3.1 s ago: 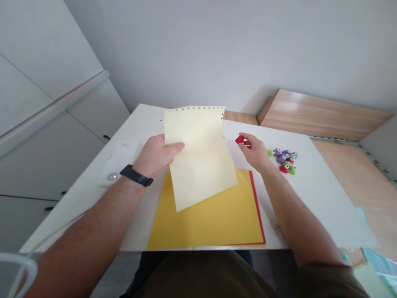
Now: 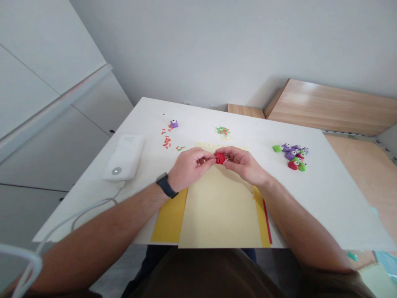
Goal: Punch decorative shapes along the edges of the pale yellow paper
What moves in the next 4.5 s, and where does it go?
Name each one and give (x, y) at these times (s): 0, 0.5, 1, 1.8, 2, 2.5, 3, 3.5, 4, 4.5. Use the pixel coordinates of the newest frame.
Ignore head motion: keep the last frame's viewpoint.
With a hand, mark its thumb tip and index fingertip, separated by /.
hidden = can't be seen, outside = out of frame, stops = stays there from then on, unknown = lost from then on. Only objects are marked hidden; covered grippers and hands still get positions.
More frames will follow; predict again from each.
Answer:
pale yellow paper sheet: (220, 193) (220, 193) (220, 193) (220, 193) (220, 193) (220, 193) (220, 193) (217, 191) (217, 178) (221, 170)
red craft punch: (220, 158) (220, 159) (221, 160) (245, 139) (245, 139) (246, 140) (255, 157) (254, 157) (251, 158) (254, 156)
left hand: (214, 160)/(215, 161) (213, 160)/(214, 163) (212, 158)/(211, 160) (219, 137)/(219, 140) (217, 137)/(217, 139) (209, 155)/(201, 141) (207, 157)/(197, 146) (206, 148)/(207, 145) (199, 139)/(198, 134) (203, 144)/(206, 143)
right hand: (222, 164)/(217, 153) (222, 164)/(217, 153) (224, 165)/(218, 155) (244, 144)/(243, 134) (245, 145)/(243, 134) (243, 142)/(243, 135) (250, 156)/(252, 160) (249, 157)/(249, 159) (247, 160)/(246, 158) (249, 155)/(249, 154)

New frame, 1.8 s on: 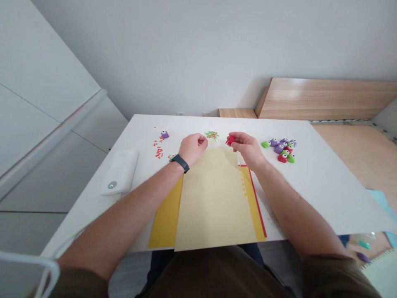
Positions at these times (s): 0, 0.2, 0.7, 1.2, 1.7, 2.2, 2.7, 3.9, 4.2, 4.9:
pale yellow paper sheet: (210, 194) (210, 194) (210, 194) (210, 194) (207, 192) (205, 179) (208, 172) (196, 154) stops
red craft punch: (231, 140) (231, 140) (232, 140) (244, 155) (241, 155) (237, 157) (240, 154) (235, 157) (235, 157) (231, 162)
left hand: (207, 141)/(207, 144) (206, 141)/(207, 143) (199, 159)/(191, 147) (197, 162)/(188, 152) (192, 153)/(195, 150) (185, 146)/(185, 141) (188, 150)/(194, 148) (179, 148)/(180, 143) stops
right hand: (230, 144)/(229, 135) (230, 145)/(229, 136) (229, 142)/(229, 136) (238, 155)/(241, 158) (236, 156)/(237, 158) (233, 159)/(233, 157) (234, 154)/(236, 153) (233, 161)/(232, 156) (233, 161)/(232, 156) (229, 165)/(229, 161)

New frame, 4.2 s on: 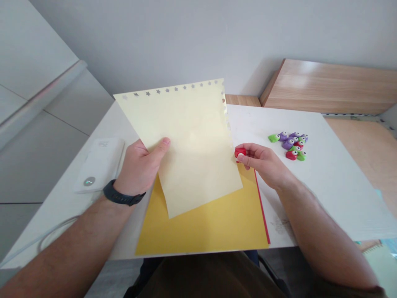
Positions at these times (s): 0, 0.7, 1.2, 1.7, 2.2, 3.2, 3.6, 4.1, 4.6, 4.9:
red craft punch: (240, 153) (235, 158) (235, 159) (234, 159) (233, 160) (235, 158) (235, 157) stops
right hand: (237, 157)/(236, 151) (233, 162)/(232, 157) (231, 164)/(231, 157) (232, 165)/(231, 158) (230, 164)/(230, 159) (229, 163)/(230, 159) (229, 162)/(230, 158) (229, 160)/(230, 156) stops

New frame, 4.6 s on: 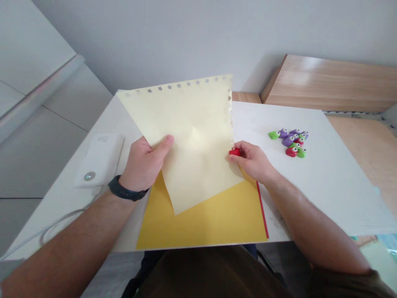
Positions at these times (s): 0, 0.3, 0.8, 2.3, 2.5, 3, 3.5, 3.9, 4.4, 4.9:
pale yellow paper sheet: (195, 144) (193, 143) (193, 145) (195, 152) (195, 152) (195, 152) (193, 153) stops
red craft punch: (234, 152) (235, 151) (236, 151) (237, 152) (237, 152) (239, 152) (240, 149) (247, 157) (247, 162) (248, 163)
right hand: (228, 157)/(231, 152) (230, 157)/(231, 150) (236, 149)/(233, 150) (236, 151)/(233, 150) (237, 151)/(235, 150) (238, 149)/(235, 150) (241, 148)/(238, 145) (243, 146)/(243, 152) (238, 151)/(236, 153) (238, 152)/(239, 155)

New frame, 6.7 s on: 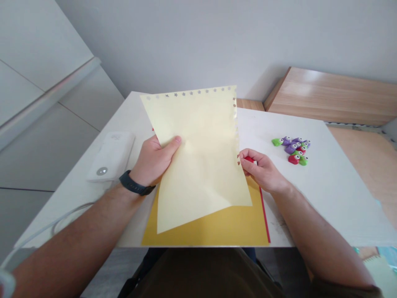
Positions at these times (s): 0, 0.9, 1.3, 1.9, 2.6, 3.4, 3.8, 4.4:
pale yellow paper sheet: (199, 157) (197, 149) (195, 153) (192, 151) stops
red craft punch: (249, 161) (253, 156) (247, 142) (240, 131) (243, 151) stops
left hand: (183, 138)/(183, 135) (176, 134)/(176, 129) (174, 136)/(174, 132) (171, 136)/(171, 129) (173, 134)/(173, 127) (174, 135)/(174, 130) stops
right hand: (240, 160)/(240, 163) (243, 152)/(244, 155) (238, 142)/(236, 143) (231, 130)/(232, 133) (240, 153)/(240, 146) (242, 157)/(242, 155) stops

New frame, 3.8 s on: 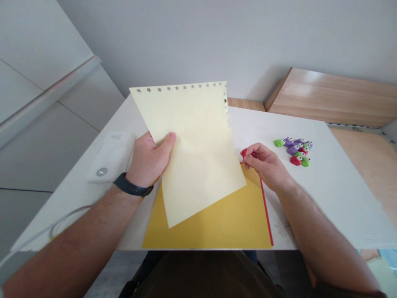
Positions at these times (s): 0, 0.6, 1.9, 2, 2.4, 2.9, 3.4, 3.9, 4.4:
red craft punch: (244, 154) (244, 154) (241, 159) (240, 159) (238, 161) stops
left hand: (176, 136)/(175, 132) (176, 135)/(175, 131) (176, 135)/(174, 128) (177, 135)/(175, 128) (179, 135)/(176, 125) (177, 134)/(173, 122) (177, 134)/(175, 124) (177, 134)/(174, 128) (178, 134)/(176, 124)
right hand: (245, 157)/(248, 156) (243, 158)/(245, 156) (244, 158)/(241, 151) (242, 159)/(240, 152) (238, 165)/(237, 155) (237, 169)/(235, 158) (237, 168)/(235, 160) stops

